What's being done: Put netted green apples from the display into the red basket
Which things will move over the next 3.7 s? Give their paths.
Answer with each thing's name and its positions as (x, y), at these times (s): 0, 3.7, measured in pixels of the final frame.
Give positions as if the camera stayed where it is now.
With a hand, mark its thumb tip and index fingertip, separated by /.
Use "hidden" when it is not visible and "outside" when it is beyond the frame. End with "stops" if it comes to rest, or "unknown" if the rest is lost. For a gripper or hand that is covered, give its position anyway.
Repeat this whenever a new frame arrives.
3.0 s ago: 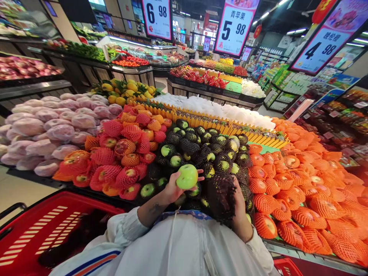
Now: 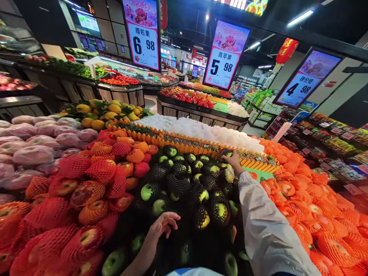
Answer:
left hand: (161, 219)/(177, 218) outside

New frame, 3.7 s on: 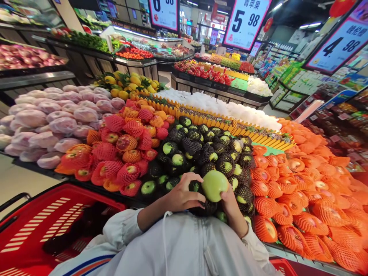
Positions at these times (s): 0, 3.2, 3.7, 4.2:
green apple: (214, 186) (203, 200) (209, 181) (251, 128)
black foam net sleeve: (202, 202) (202, 195) (208, 179) (250, 127)
right hand: (220, 193)/(214, 176) (208, 219)/(202, 183) (206, 194)/(215, 168) (245, 129)/(254, 123)

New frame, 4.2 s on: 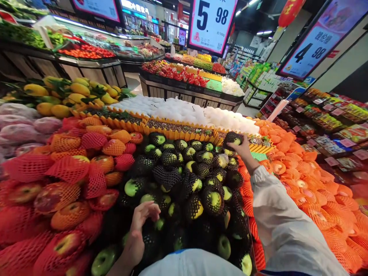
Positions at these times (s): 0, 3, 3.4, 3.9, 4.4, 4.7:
green apple: hidden (192, 167) (191, 166) (190, 165) (172, 147) (167, 150)
left hand: (132, 231)/(151, 203) (192, 155)/(193, 154) (194, 169)/(199, 166) (186, 168)/(194, 160) (176, 156)/(166, 142) (172, 160)/(160, 146)
right hand: (228, 143)/(236, 135) (204, 177)/(204, 162) (205, 177)/(204, 163) (205, 177)/(204, 163) (205, 179)/(198, 165) (200, 174)/(190, 172)

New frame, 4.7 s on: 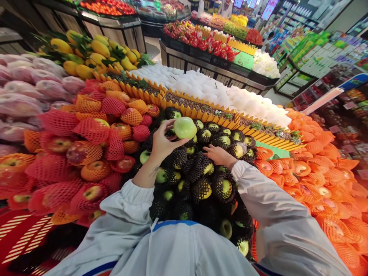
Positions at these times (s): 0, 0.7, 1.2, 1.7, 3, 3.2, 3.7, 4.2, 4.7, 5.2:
green apple: (185, 128) (170, 129) (141, 128) (148, 157) (169, 224) (168, 219) (163, 229) (168, 238) (174, 248) (179, 238)
black foam net sleeve: (199, 166) (199, 166) (199, 166) (199, 166) outside outside outside outside outside outside
left hand: (188, 140)/(177, 123) (167, 142)/(159, 124) (115, 137)/(131, 126) (134, 166)/(149, 151) (150, 244)/(174, 214) (152, 235)/(170, 218) (157, 248)/(179, 220) unknown
right hand: (213, 159)/(202, 155) (216, 156)/(216, 139) (196, 144)/(200, 134) (202, 153)/(205, 150) (213, 252)/(211, 239) (213, 246)/(205, 229) outside/(189, 271) outside outside/(201, 275) (195, 259)/(194, 252)

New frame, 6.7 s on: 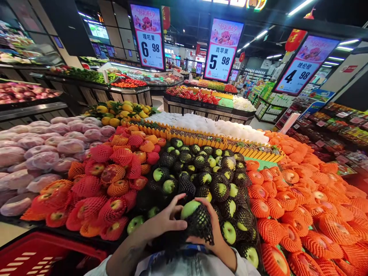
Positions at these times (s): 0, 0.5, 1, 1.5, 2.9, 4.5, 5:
green apple: (193, 215) (193, 217) (200, 211) (187, 211) (193, 169) hidden hidden
black foam net sleeve: (198, 223) (189, 219) (199, 214) (188, 216) (193, 169) hidden hidden
black foam net sleeve: hidden hidden hidden hidden hidden (209, 198) (226, 148)
left hand: (184, 227)/(189, 198) (178, 200)/(179, 187) (192, 223)/(195, 194) (184, 225)/(183, 196) (189, 177)/(192, 162) (208, 221)/(209, 223) (195, 214)/(198, 215)

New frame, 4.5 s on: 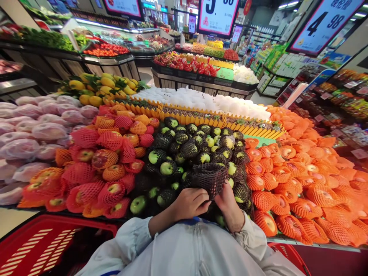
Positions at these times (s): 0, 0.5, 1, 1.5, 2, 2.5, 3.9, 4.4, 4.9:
black foam net sleeve: (208, 179) (226, 126) (209, 140) (211, 140) (216, 163) hidden (202, 186) (204, 186) (201, 184)
green apple: hidden hidden hidden hidden (203, 164) (196, 188) (201, 189) (204, 188) (201, 185)
left hand: (207, 200)/(209, 201) (195, 193)/(197, 194) (187, 187)/(191, 187) (190, 187)/(193, 187) (191, 176)/(192, 163) (191, 191)/(197, 176) (183, 184)/(205, 183) unknown

